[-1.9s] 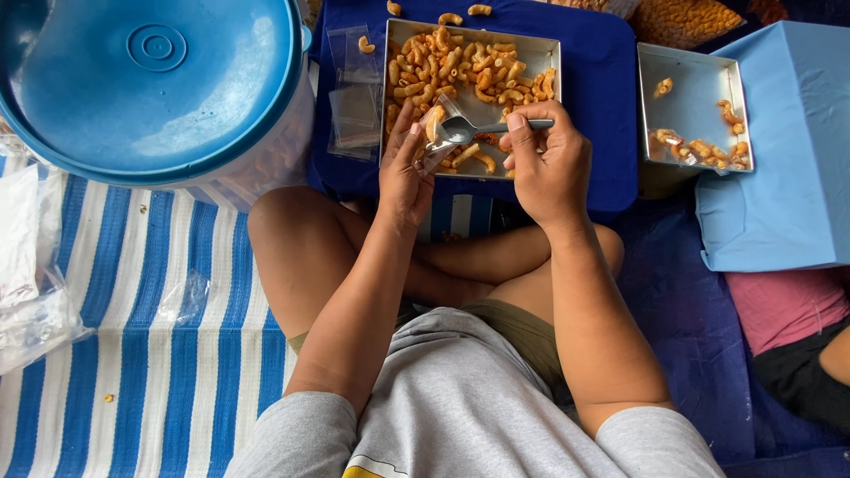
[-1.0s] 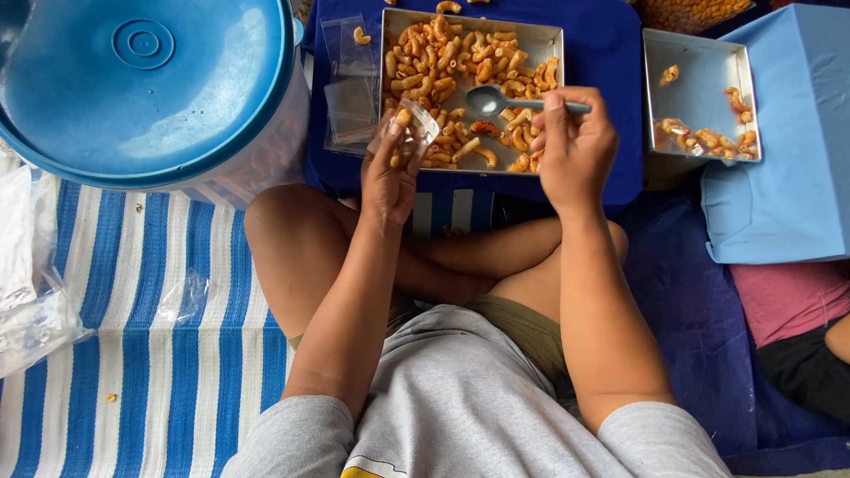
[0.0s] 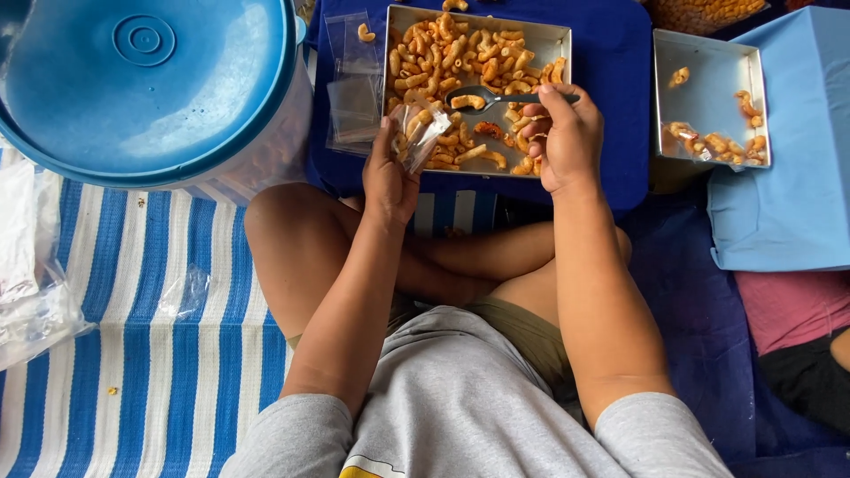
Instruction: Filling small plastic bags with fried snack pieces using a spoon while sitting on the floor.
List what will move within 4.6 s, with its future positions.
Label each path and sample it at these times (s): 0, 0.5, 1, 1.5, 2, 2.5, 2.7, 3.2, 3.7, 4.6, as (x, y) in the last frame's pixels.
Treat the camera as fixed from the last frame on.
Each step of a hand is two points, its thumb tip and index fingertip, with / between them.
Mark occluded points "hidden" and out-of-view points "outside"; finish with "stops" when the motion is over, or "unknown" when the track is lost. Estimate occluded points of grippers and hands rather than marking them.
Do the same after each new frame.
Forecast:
small metal spoon: (505, 98) (494, 119) (508, 104) (477, 113) (470, 125) (505, 104) (473, 109) (494, 107) (528, 100) (482, 127)
small clear plastic bag: (418, 130) (439, 143) (428, 133) (402, 139) (420, 150) (378, 152) (373, 154) (379, 157) (365, 147) (355, 151)
left hand: (386, 121)/(402, 107) (420, 132)/(437, 119) (398, 129)/(414, 112) (371, 133)/(384, 116) (394, 133)/(403, 115) (350, 140)/(357, 120) (345, 141)/(352, 123) (354, 146)/(361, 126) (329, 143)/(347, 120) (314, 149)/(339, 124)
right hand: (544, 88)/(545, 92) (512, 97)/(513, 104) (538, 88)/(540, 92) (514, 103)/(505, 109) (500, 116)/(496, 119) (531, 95)/(527, 99) (493, 96)/(488, 101) (524, 100)/(522, 105) (551, 107)/(544, 103) (511, 130)/(502, 128)

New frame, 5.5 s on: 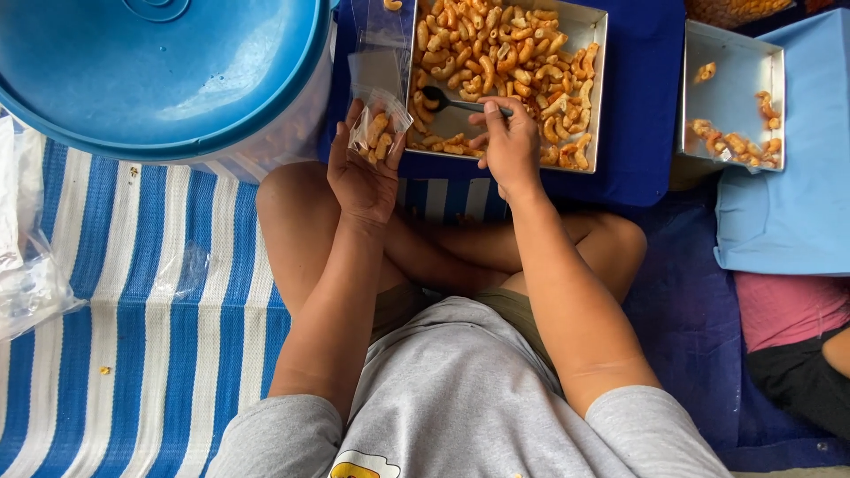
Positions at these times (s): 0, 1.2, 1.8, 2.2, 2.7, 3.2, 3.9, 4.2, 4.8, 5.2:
small metal spoon: (464, 105) (486, 120) (493, 126) (502, 127) (495, 145) (496, 134) (477, 92) (461, 97) (457, 106) (460, 131)
small clear plastic bag: (379, 130) (423, 156) (429, 159) (425, 151) (426, 152) (414, 148) (368, 139) (375, 135) stops
left hand: (340, 126)/(360, 102) (404, 130)/(420, 115) (406, 131)/(419, 113) (395, 129)/(409, 112) (398, 131)/(411, 111) (383, 130)/(401, 111) (334, 129)/(356, 112) (338, 128)/(360, 112) stops
right hand: (493, 105)/(480, 104) (526, 100)/(514, 106) (532, 109)/(520, 116) (545, 117)/(531, 123) (531, 131)/(518, 138) (535, 121)/(522, 126) (504, 95)/(497, 92) (485, 97)/(479, 98) (487, 107)/(475, 108) (491, 125)/(481, 127)

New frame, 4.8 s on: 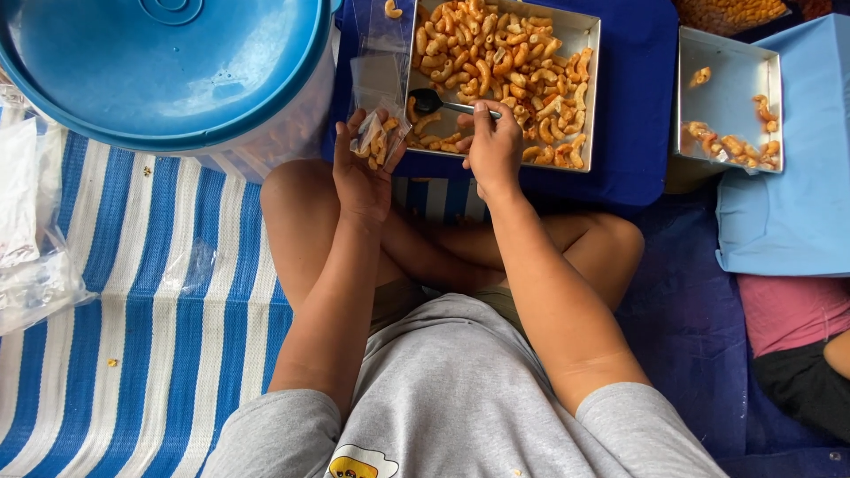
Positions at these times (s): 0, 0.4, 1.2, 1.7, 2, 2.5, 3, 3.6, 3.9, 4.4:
small metal spoon: (453, 106) (456, 131) (473, 131) (483, 126) hidden hidden hidden hidden hidden hidden
small clear plastic bag: (376, 137) (379, 140) (412, 145) (415, 144) (430, 176) (506, 186) (755, 103) (720, 131) stops
left hand: (340, 127)/(364, 111) (344, 127)/(364, 111) (384, 133)/(401, 113) (382, 134)/(403, 112) (404, 154)/(427, 132) (424, 159)/(461, 161) (460, 178)/(469, 176) (451, 180)/(454, 178) (413, 176)/(425, 164) (331, 195)/(334, 173)
right hand: (481, 107)/(470, 108) (486, 125)/(477, 127) (502, 113)/(493, 124) (517, 111)/(504, 116) (472, 177)/(456, 153) (533, 174)/(531, 170) (783, 117)/(779, 111) (713, 198)/(705, 183) (685, 247)/(673, 237) (702, 288)/(680, 279)

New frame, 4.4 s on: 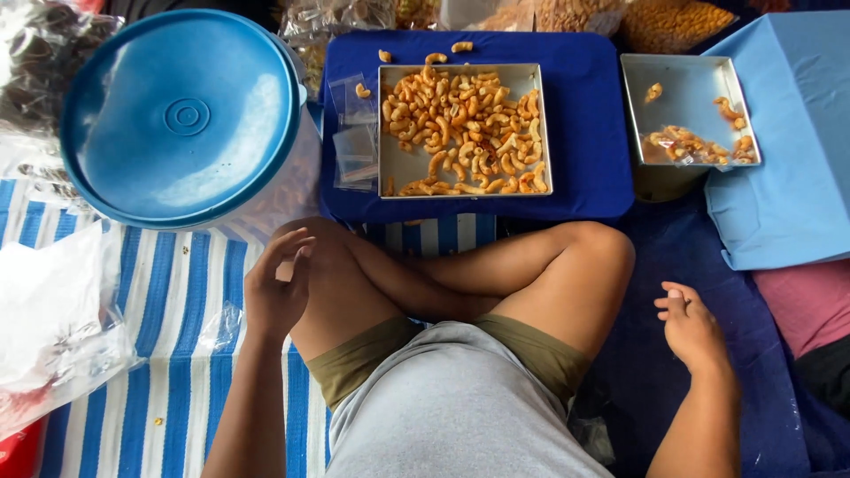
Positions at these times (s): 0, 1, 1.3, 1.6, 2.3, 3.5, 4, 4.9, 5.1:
small metal spoon: hidden (718, 279) (675, 266) (607, 251) (474, 194) (484, 257) (494, 256) (491, 270) (489, 271)
small clear plastic bag: (355, 154) (356, 153) (356, 158) (357, 155) (441, 203) (454, 271) (456, 285) (437, 294) (437, 293)
left hand: (307, 251)/(307, 232) (358, 172)/(356, 145) (359, 165)/(362, 163) (335, 145)/(345, 147) (423, 200)/(421, 197) (454, 252)/(452, 254) (459, 249)/(466, 251) (447, 277)/(427, 285) (449, 269)/(425, 284)
right hand: (678, 291)/(661, 287) (774, 266)/(748, 250) (722, 247)/(696, 237) (639, 231)/(614, 221) (463, 206)/(468, 194) (461, 262)/(460, 255) (469, 249)/(470, 248) (451, 269)/(452, 267) (448, 272)/(450, 269)

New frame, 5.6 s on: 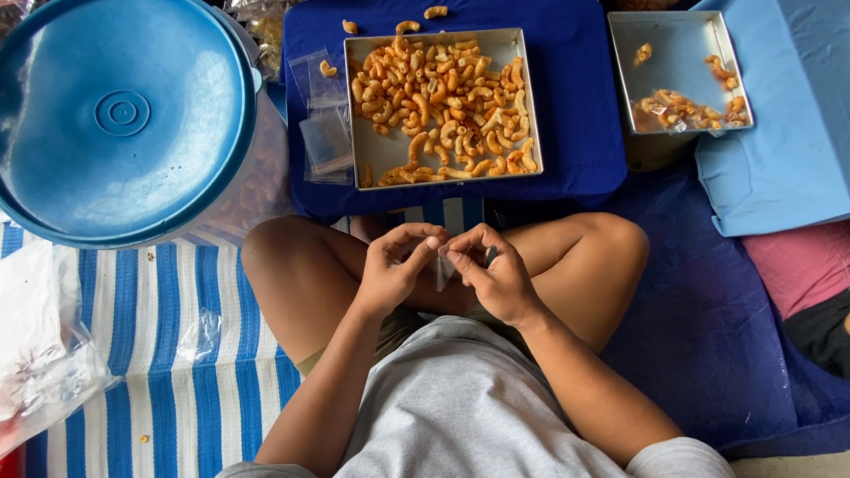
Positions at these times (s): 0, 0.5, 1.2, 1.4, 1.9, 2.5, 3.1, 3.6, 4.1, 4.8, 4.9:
small metal spoon: (490, 259) (483, 272) (487, 259) (487, 257) (498, 233) (493, 163) (404, 148) (392, 142) (398, 161) (384, 174) (386, 174)
small clear plastic bag: (444, 266) (440, 264) (443, 250) (435, 230) (427, 238) (350, 198) (335, 180) stops
left hand: (440, 238)/(442, 232) (441, 239)/(435, 224) (437, 234)/(440, 222) (433, 224)/(436, 225) (433, 223)/(433, 232) (346, 207)/(348, 194) (321, 203)/(321, 191) (323, 201)/(322, 191) (324, 201)/(325, 186) stops
right hand: (450, 252)/(452, 251) (455, 248)/(458, 247) (454, 234)/(459, 231) (457, 228)/(461, 226) (453, 219)/(458, 214) (511, 114)/(495, 127) (415, 136)/(411, 145) (412, 129)/(403, 135) (420, 147)/(410, 154) (394, 181)/(392, 178) (400, 184)/(396, 180)

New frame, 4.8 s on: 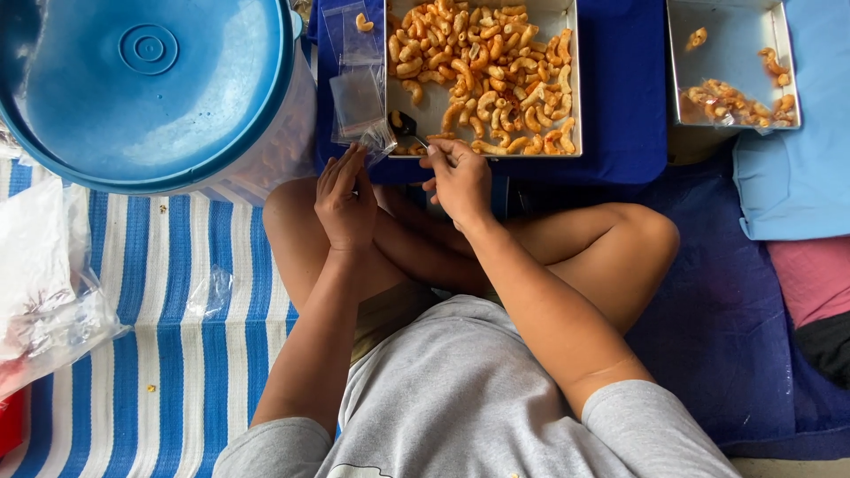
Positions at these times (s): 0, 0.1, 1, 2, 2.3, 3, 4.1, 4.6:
small metal spoon: (421, 139) (422, 140) (446, 170) (455, 177) (452, 204) (461, 201) (503, 125) (503, 121)
small clear plastic bag: (376, 143) (377, 144) (402, 171) (403, 176) (417, 196) (427, 191) (383, 175) (394, 169)
left hand: (356, 163)/(363, 145) (356, 163)/(363, 144) (388, 177)/(401, 160) (362, 182)/(372, 185) (387, 179)/(410, 169) (433, 187)/(429, 175) (382, 173)/(375, 170) (390, 166)/(385, 160)
right hand: (431, 147)/(428, 145) (437, 152)/(431, 147) (466, 164)/(462, 163) (478, 173)/(473, 173) (471, 203)/(464, 201) (478, 202)/(472, 203) (528, 128)/(519, 123) (527, 125)/(512, 120)

